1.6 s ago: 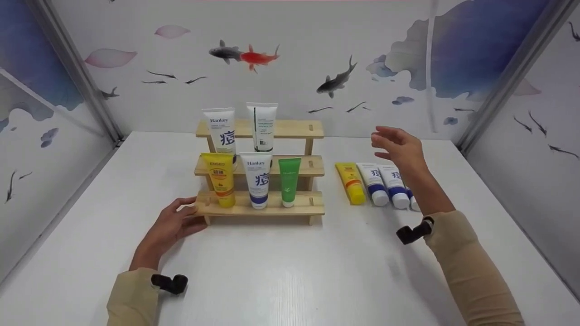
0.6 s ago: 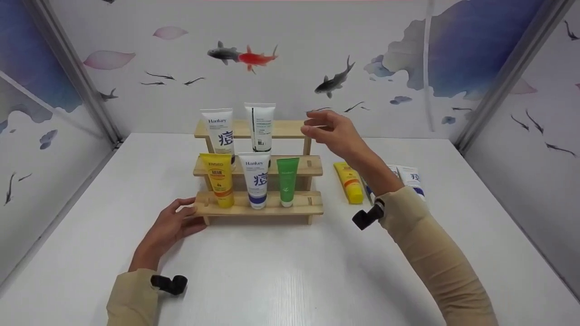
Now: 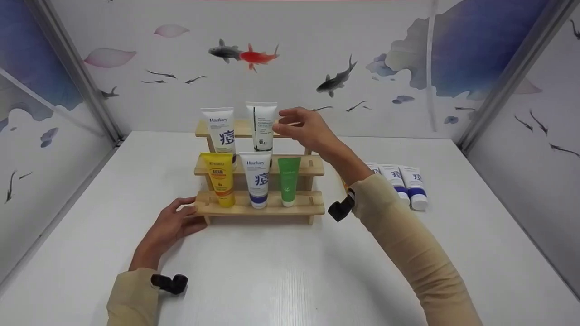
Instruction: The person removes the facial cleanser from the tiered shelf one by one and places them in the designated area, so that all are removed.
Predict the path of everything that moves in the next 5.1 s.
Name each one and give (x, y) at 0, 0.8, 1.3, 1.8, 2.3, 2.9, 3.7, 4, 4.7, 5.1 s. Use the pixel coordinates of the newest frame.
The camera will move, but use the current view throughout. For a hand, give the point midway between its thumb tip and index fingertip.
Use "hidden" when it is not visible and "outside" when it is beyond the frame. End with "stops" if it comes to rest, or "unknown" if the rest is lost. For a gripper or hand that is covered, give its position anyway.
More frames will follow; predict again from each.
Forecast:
white tube with dark green cap: (262, 129) (262, 129) (269, 130) (299, 123) (333, 120) (374, 130) (421, 152) (433, 161) (443, 184) (438, 189)
right hand: (281, 123) (271, 130) (278, 126) (307, 116) (342, 113) (380, 123) (427, 142) (440, 151) (453, 173) (448, 180)

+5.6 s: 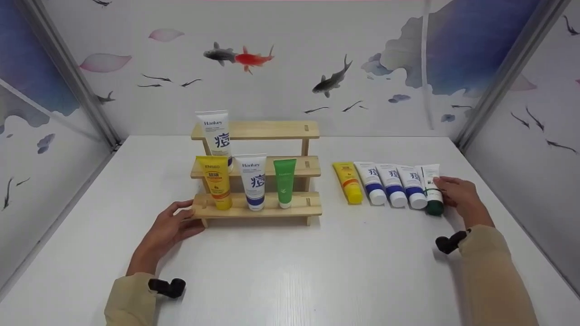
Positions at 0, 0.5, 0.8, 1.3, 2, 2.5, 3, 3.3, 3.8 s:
right hand: (440, 180) (442, 181) (441, 178) (406, 145) (330, 120) (277, 118) (240, 124) (232, 126) (227, 128)

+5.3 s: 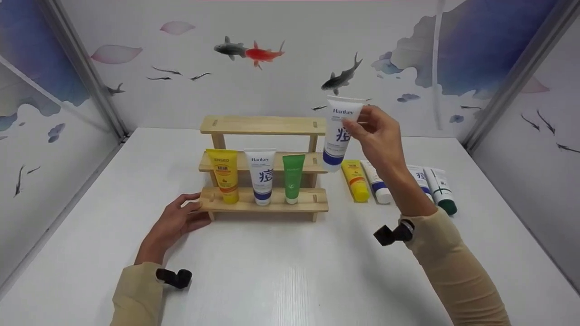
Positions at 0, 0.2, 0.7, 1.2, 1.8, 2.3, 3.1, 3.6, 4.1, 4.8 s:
white and blue Hankey tube: (340, 133) (352, 144) (363, 179) (365, 205) (371, 222) (369, 225) (369, 227) (373, 222) stops
right hand: (350, 116) (361, 128) (370, 159) (371, 181) (374, 198) (372, 203) (373, 206) (378, 198) (358, 176) (319, 170)

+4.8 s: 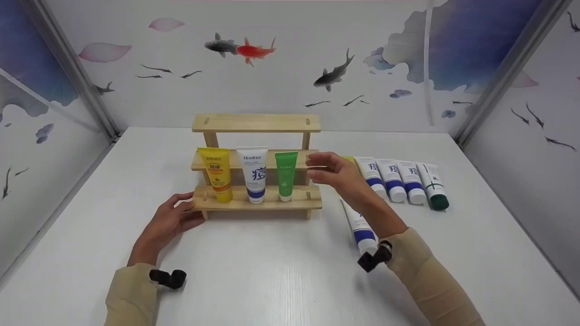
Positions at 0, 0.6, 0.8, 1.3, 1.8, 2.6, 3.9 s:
green tube with white cap: (285, 176) (286, 176) (286, 176) (288, 177) (321, 164) (375, 182) (383, 220)
right hand: (312, 167) (295, 168) (294, 169) (294, 169) (329, 158) (388, 163) (386, 203)

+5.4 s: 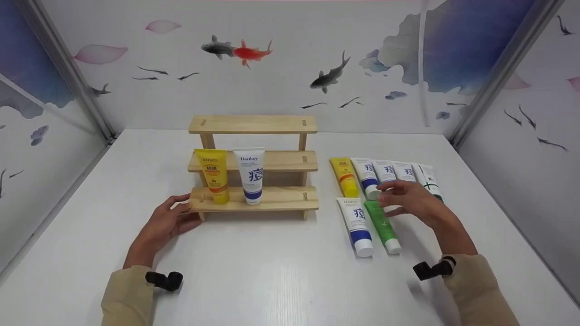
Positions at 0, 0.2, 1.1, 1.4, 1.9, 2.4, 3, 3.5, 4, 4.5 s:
white and blue Hankey tube: (251, 176) (251, 176) (251, 176) (251, 176) (252, 176) (251, 176) (272, 185) (318, 190) (371, 184) (396, 185)
right hand: (380, 194) (372, 188) (300, 173) (285, 167) (261, 171) (257, 173) (278, 178) (325, 179) (378, 170) (402, 170)

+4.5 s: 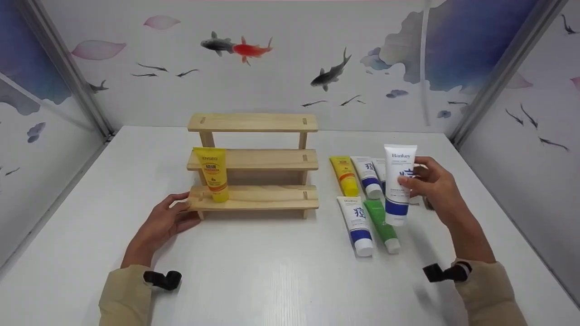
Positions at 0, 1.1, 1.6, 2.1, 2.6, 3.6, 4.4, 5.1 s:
white and blue Hankey tube: (398, 185) (409, 226) (405, 230) stops
right hand: (403, 170) (411, 207) (409, 214) (409, 214) (405, 190) (313, 156) (246, 170) (226, 169)

